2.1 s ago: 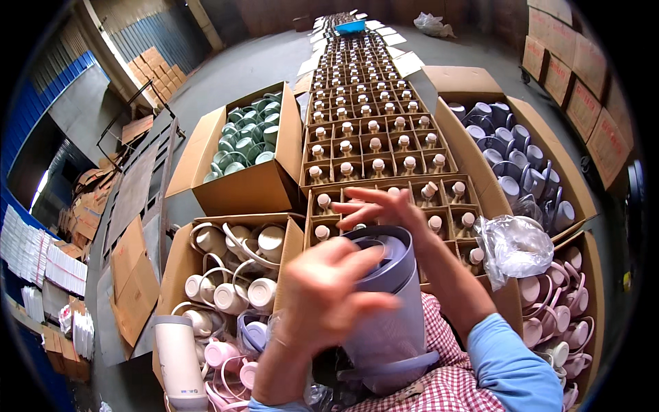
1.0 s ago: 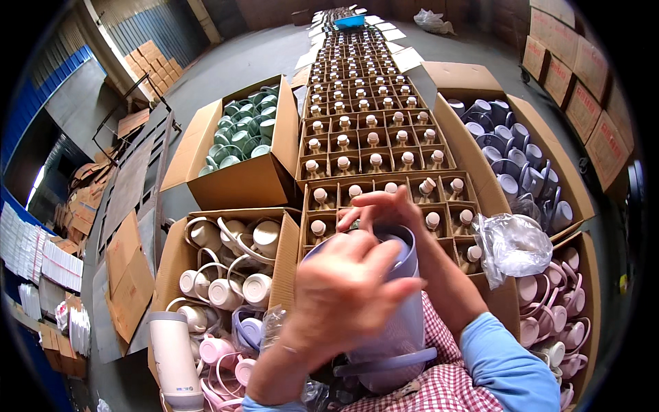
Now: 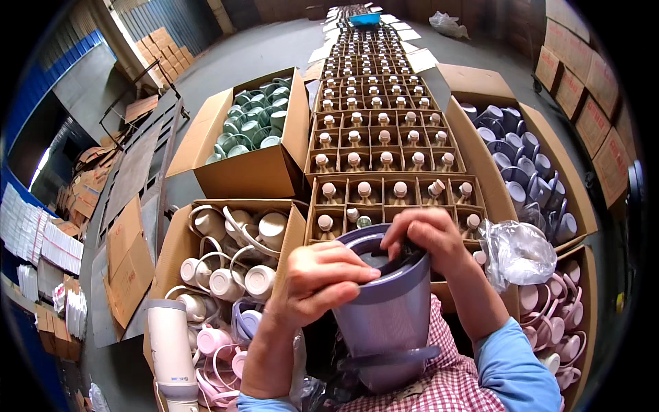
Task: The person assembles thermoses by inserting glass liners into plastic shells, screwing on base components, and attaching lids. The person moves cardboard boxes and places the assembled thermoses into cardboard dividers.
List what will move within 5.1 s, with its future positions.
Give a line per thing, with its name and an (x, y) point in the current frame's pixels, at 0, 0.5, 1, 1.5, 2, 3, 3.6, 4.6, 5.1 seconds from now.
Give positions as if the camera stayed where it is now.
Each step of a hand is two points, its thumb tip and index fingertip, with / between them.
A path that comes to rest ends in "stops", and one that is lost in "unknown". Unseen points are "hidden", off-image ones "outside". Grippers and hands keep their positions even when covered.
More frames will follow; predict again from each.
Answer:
purple thermos: (384, 312) (385, 330) (394, 382) (448, 334) (399, 317) (388, 318) (361, 303) (206, 335) (217, 289)
clear plastic bag: (518, 253) (518, 253) (518, 253) (518, 253) (525, 256) (360, 240) (314, 269) (199, 344) (222, 303)
left hand: (363, 293)/(369, 275) (304, 260)/(341, 240) (370, 286)/(391, 285) (416, 353)/(398, 333) (338, 337)/(340, 324) (339, 327)/(329, 322) (328, 312)/(327, 303) (248, 329)/(240, 328) (246, 313)/(241, 313)
right hand: (408, 226)/(386, 241) (417, 251)/(393, 260) (408, 377)/(395, 367) (467, 263)/(464, 251) (500, 248)/(504, 246) (442, 295)/(436, 293) (457, 388)/(455, 382) (183, 359)/(182, 344) (240, 262)/(237, 252)

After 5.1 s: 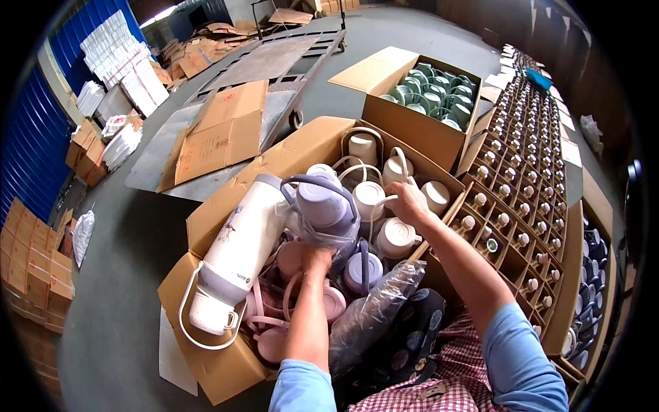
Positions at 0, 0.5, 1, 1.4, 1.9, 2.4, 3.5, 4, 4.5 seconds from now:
purple thermos: (323, 211) (332, 231) stops
cream thermos shell: (394, 247) (395, 246) (466, 207) (445, 267) (491, 318) (475, 291) (512, 332) (554, 302) (533, 310)
cream cup lid: (398, 235) (399, 236) (559, 186) (494, 353) (511, 402) outside hidden hidden hidden
gray thermos base: hidden hidden (370, 227) (393, 181) (524, 251) (485, 195) (538, 266) (538, 259) (548, 251)
left hand: (336, 250)/(326, 247) (333, 266)/(321, 262) (427, 270)/(437, 264) (431, 227)/(446, 227) (479, 267)/(482, 278) (462, 267)/(468, 264) (485, 215)/(498, 221) (487, 202)/(503, 180) (552, 272)/(534, 216)
right hand: (388, 204)/(388, 193) (393, 229)/(398, 222) (591, 182)/(586, 177) (514, 358)/(509, 362) (575, 318)/(578, 313) outside/(501, 392) (549, 263)/(535, 267) (570, 292)/(560, 204) (552, 216)/(533, 199)

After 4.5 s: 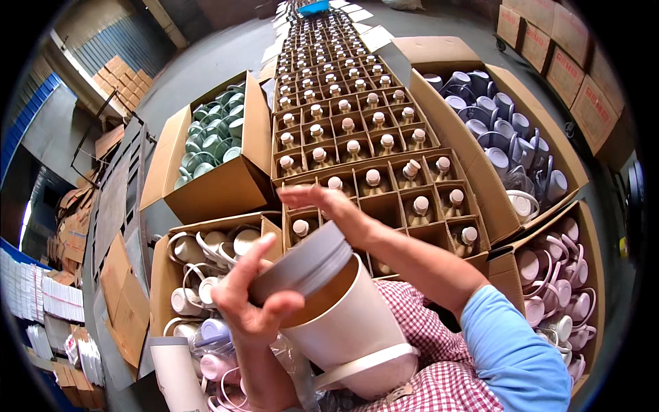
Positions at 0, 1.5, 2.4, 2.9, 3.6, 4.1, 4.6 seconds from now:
cream thermos shell: (350, 330) (350, 346) (346, 336) (360, 333) (358, 333) (347, 338) (358, 333)
gray thermos base: (304, 265) (213, 337) (260, 277) (334, 261) (334, 260) (320, 271) (327, 259)
silver glass liner: hidden (308, 252) (332, 297) hidden hidden hidden hidden
left hand: (308, 305)/(264, 238) (255, 313)/(285, 304) (242, 346)/(223, 285) (348, 302)/(330, 274) (344, 302)/(323, 274) (324, 312)/(316, 282) (348, 285)/(337, 268)
right hand: (310, 187)/(282, 190) (326, 228)/(285, 190) (322, 222)/(313, 224) (338, 222)/(326, 236) (342, 220)/(328, 234) (344, 191)/(309, 199) (359, 181)/(298, 219)

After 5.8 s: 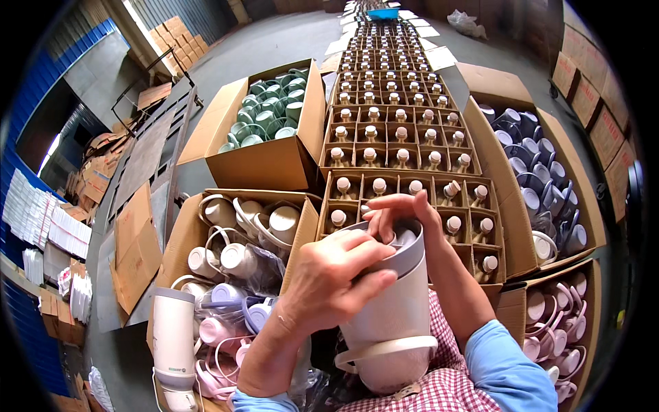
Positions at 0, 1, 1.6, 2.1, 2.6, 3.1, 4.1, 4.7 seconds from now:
cream thermos shell: (386, 317) (397, 369) outside (386, 336) (395, 335) (400, 338) (391, 335) (388, 332)
gray thermos base: (383, 247) (390, 314) (419, 405) (382, 257) (382, 274) (389, 260) (379, 274) (377, 272)
left hand: (392, 278)/(385, 255) (369, 313)/(393, 312) (421, 399)/(420, 394) (389, 281)/(381, 268) (377, 305)/(373, 285) (425, 287)/(408, 278) (383, 313)/(379, 285) (393, 309)/(382, 292)
right hand: (430, 189)/(368, 204) (464, 231)/(438, 264) (480, 308)/(456, 336) (379, 202)/(371, 223) (411, 202)/(394, 217) (396, 194)/(380, 205) (393, 212)/(379, 225) (395, 211)/(379, 225)

